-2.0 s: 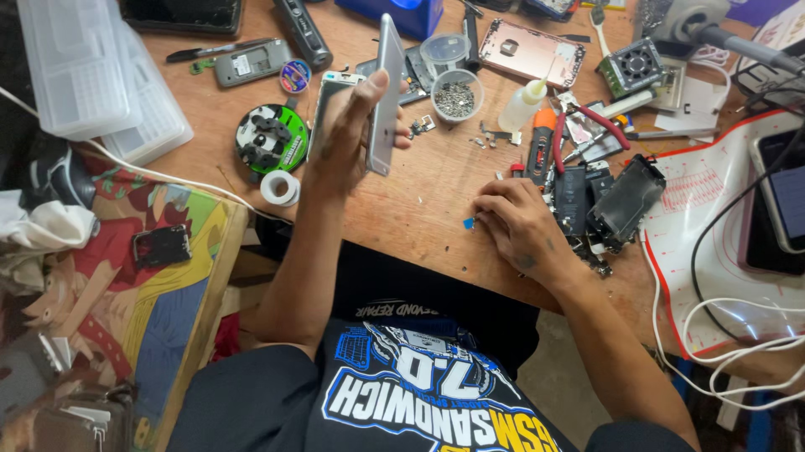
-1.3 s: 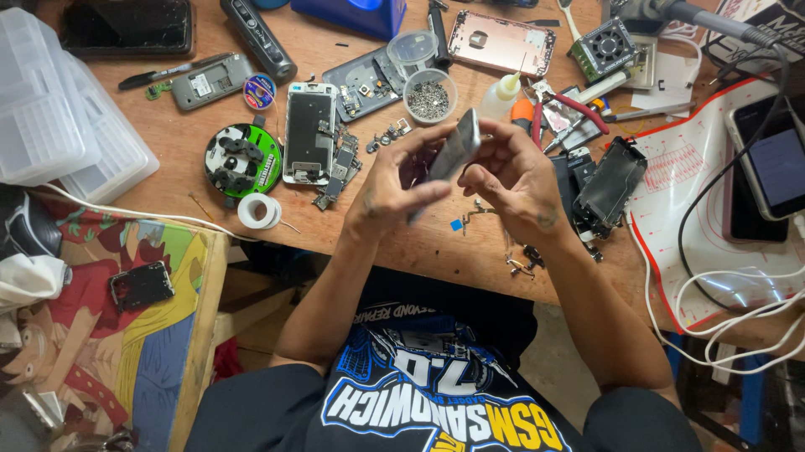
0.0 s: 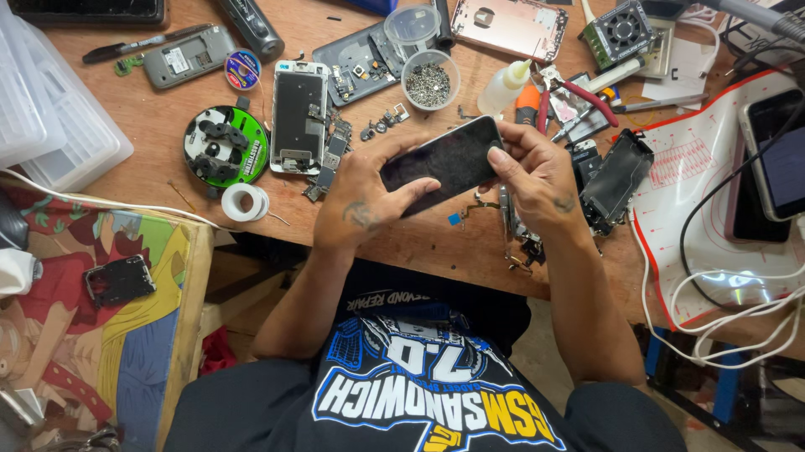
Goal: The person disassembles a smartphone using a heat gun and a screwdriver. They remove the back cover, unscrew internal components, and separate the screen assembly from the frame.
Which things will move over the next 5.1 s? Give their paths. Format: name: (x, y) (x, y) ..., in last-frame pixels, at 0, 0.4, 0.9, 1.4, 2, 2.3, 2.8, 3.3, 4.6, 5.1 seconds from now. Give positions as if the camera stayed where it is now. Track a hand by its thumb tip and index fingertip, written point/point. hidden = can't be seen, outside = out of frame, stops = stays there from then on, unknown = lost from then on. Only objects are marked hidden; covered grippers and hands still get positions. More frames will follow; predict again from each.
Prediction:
silver smartphone with black screen: (443, 166) (451, 189) (464, 192) (453, 162) (459, 167) (453, 161) (419, 159) (416, 157) (480, 202) (507, 196)
orange and black opener tool: (527, 107) (527, 107) (527, 107) (527, 107) (527, 107) (527, 107) (527, 107) (521, 132) (550, 125) (586, 117)
left hand: (441, 187)/(431, 130) (435, 178)/(438, 180) (422, 158)/(433, 157) (411, 156)/(425, 154) (422, 176)/(428, 169) (415, 154)/(425, 140) (450, 186)/(401, 115) (446, 183)/(397, 109) (502, 237)/(474, 163) (526, 232)/(501, 170)
right hand: (495, 151)/(485, 128) (493, 134)/(478, 150) (462, 163)/(461, 125) (441, 205)/(457, 119) (464, 204)/(460, 124) (436, 200)/(463, 118) (523, 138)/(522, 128) (521, 154)/(538, 150) (532, 161)/(537, 153) (544, 154)/(551, 132)

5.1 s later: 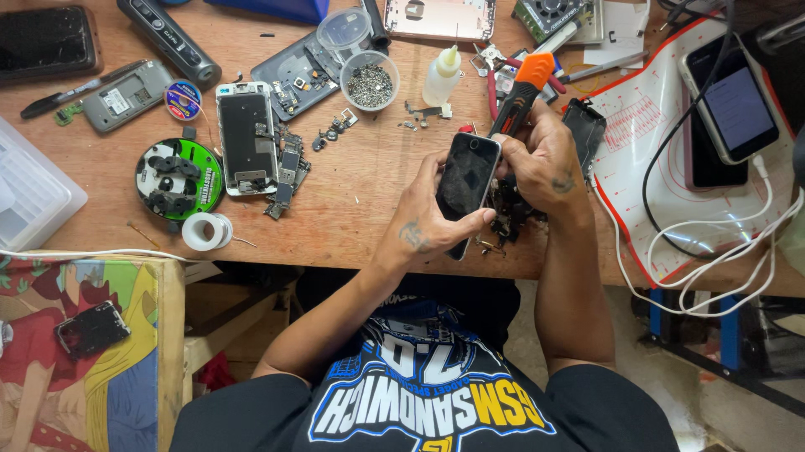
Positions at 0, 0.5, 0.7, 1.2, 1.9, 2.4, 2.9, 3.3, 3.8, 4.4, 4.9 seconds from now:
silver smartphone with black screen: (467, 183) (429, 167) (394, 154) (397, 155) (400, 160) (400, 161) (400, 164) (403, 166) (403, 168) (404, 170) (398, 157)
orange and black opener tool: (521, 98) (518, 110) (522, 122) (527, 136) (511, 143) (507, 148) (475, 170) (504, 134) (506, 131) stops
left hand: (489, 217)/(458, 158) (452, 206)/(420, 131) (415, 189)/(380, 109) (401, 189)/(380, 122) (400, 195)/(385, 121) (399, 198)/(383, 123) (398, 199)/(378, 128) (407, 205)/(382, 132) (403, 205)/(389, 128) (400, 212)/(394, 131) (405, 194)/(384, 120)
right hand: (497, 136)/(499, 113) (483, 149)/(495, 123) (470, 160)/(484, 127) (479, 143)/(490, 120) (463, 147)/(468, 129) (459, 148)/(465, 129) (437, 152)/(448, 136) (454, 140)/(459, 128) (467, 144)/(465, 126) (476, 145)/(467, 129) (464, 145)/(464, 132)

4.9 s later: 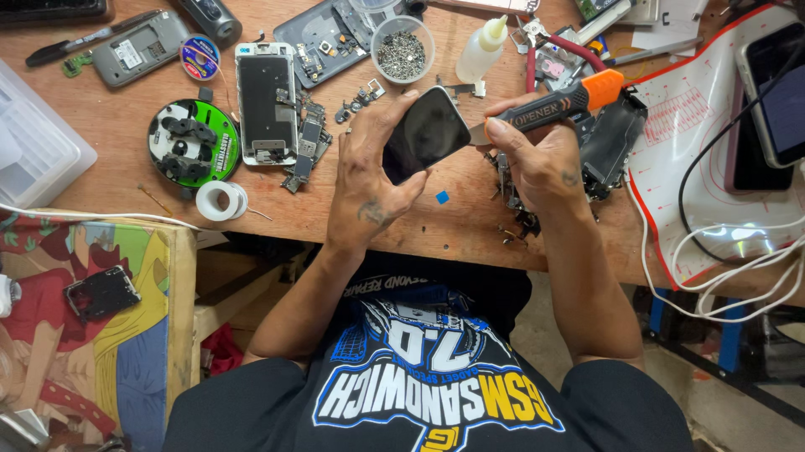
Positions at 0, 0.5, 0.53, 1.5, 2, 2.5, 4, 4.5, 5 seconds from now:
silver smartphone with black screen: (425, 134) (421, 131) (421, 132) (438, 156) (435, 155) (440, 160) (423, 142) stops
orange and black opener tool: (553, 107) (543, 115) (543, 116) (550, 110) (555, 112) (546, 112) (556, 113) (549, 101) (524, 93)
left hand: (429, 174)/(415, 92) (435, 174)/(410, 93) (434, 175)/(410, 93) (434, 197)/(432, 117) (435, 195)/(430, 116) (436, 201)/(438, 120) (430, 176)/(404, 116) stops
right hand: (494, 126)/(496, 112) (498, 132)/(495, 111) (498, 132)/(495, 112) (497, 121)/(499, 103) (498, 120)/(499, 105) (495, 128)/(497, 107) (522, 111)/(509, 105) (535, 98)/(533, 76) (524, 98)/(527, 67)

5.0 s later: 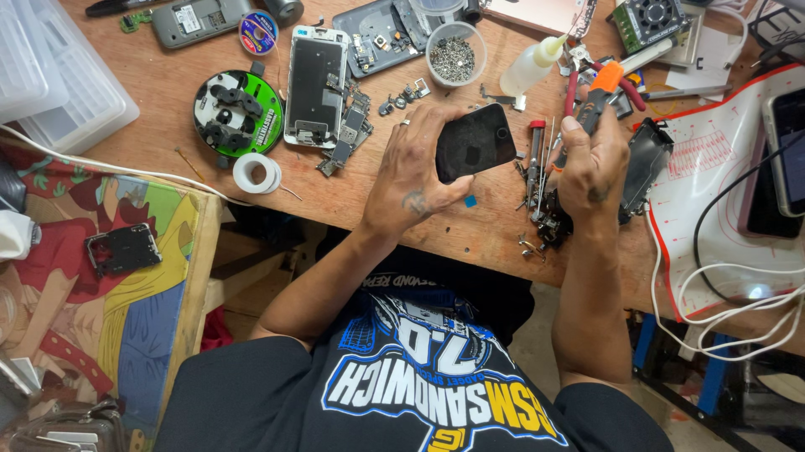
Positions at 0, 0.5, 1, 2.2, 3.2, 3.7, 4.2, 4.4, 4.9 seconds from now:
silver smartphone with black screen: (474, 142) (469, 142) (473, 133) (493, 127) (474, 141) (476, 144) (487, 146) (487, 137) (352, 36)
orange and black opener tool: (590, 109) (571, 107) (560, 99) stops
left hand: (467, 179)/(458, 112) (471, 178)/(461, 109) (469, 172)/(456, 104) (448, 167)/(432, 85) (394, 160)/(386, 76) (443, 171)/(432, 82) (465, 177)/(485, 106) (467, 169)/(481, 97) (370, 81)/(321, 2)
right hand: (573, 118)/(578, 90) (552, 128)/(588, 97) (531, 133)/(581, 108) (539, 132)/(546, 101) (514, 166)/(534, 103) (496, 178)/(525, 103) (511, 170)/(520, 100) (502, 174)/(528, 95) (402, 99)/(402, 85)

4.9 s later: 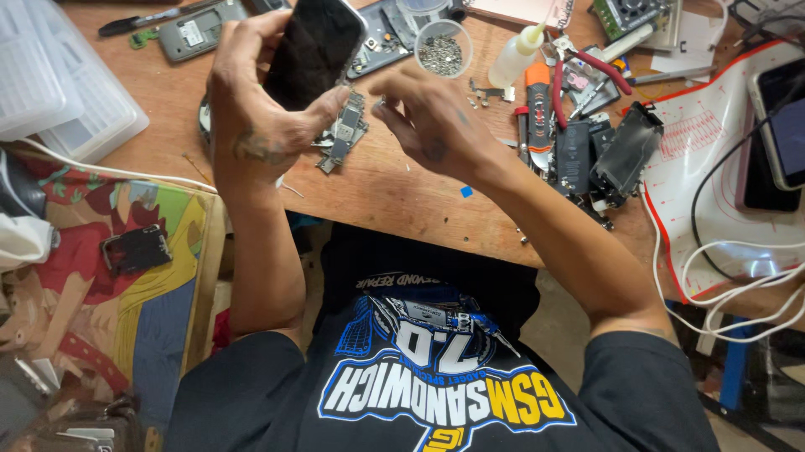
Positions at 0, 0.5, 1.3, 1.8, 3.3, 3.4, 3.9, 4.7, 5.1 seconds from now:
silver smartphone with black screen: (313, 53) (265, 66) (266, 67) (276, 58) hidden (277, 71) stops
white-framed phone screen assembly: (310, 96) (322, 91) (325, 51) (358, 9) (453, 158) (453, 160) (419, 175) (401, 170) (404, 172)
red-capped precision screwdriver: (523, 138) (523, 138) (523, 138) (523, 138) (523, 138) (523, 138) (523, 138) (523, 138) (485, 135)
left hand: (342, 94)/(291, 24) (297, 98)/(244, 41) (299, 99)/(246, 47) (304, 94)/(252, 35) unknown
right hand: (378, 110)/(377, 97) (314, 99)/(324, 28) (331, 8)/(351, 16) outside (490, 173)/(500, 126) (482, 177)/(496, 129) (450, 197)/(467, 152) (485, 143)/(519, 133) (484, 144)/(505, 138)

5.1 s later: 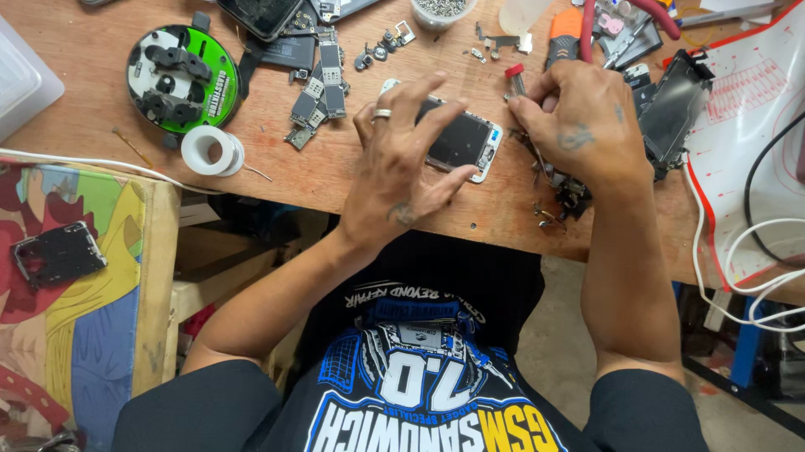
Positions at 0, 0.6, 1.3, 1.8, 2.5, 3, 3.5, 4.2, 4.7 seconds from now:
red-capped precision screwdriver: (519, 95) (580, 109) (661, 75) (592, 95) (551, 106) (537, 111) (533, 108) (531, 105) (535, 100)
left hand: (474, 178)/(458, 100) (476, 176)/(461, 125) (470, 170)/(452, 121) (460, 146)/(457, 129) (473, 158)/(466, 154) stops
right hand: (517, 106)/(540, 100) (545, 116)/(636, 58) (633, 111)/(707, 58) (577, 102)/(624, 64) (530, 107)/(588, 66) (514, 110)/(555, 72) (504, 113)/(549, 67) (513, 111)/(546, 61) (522, 113)/(564, 55)

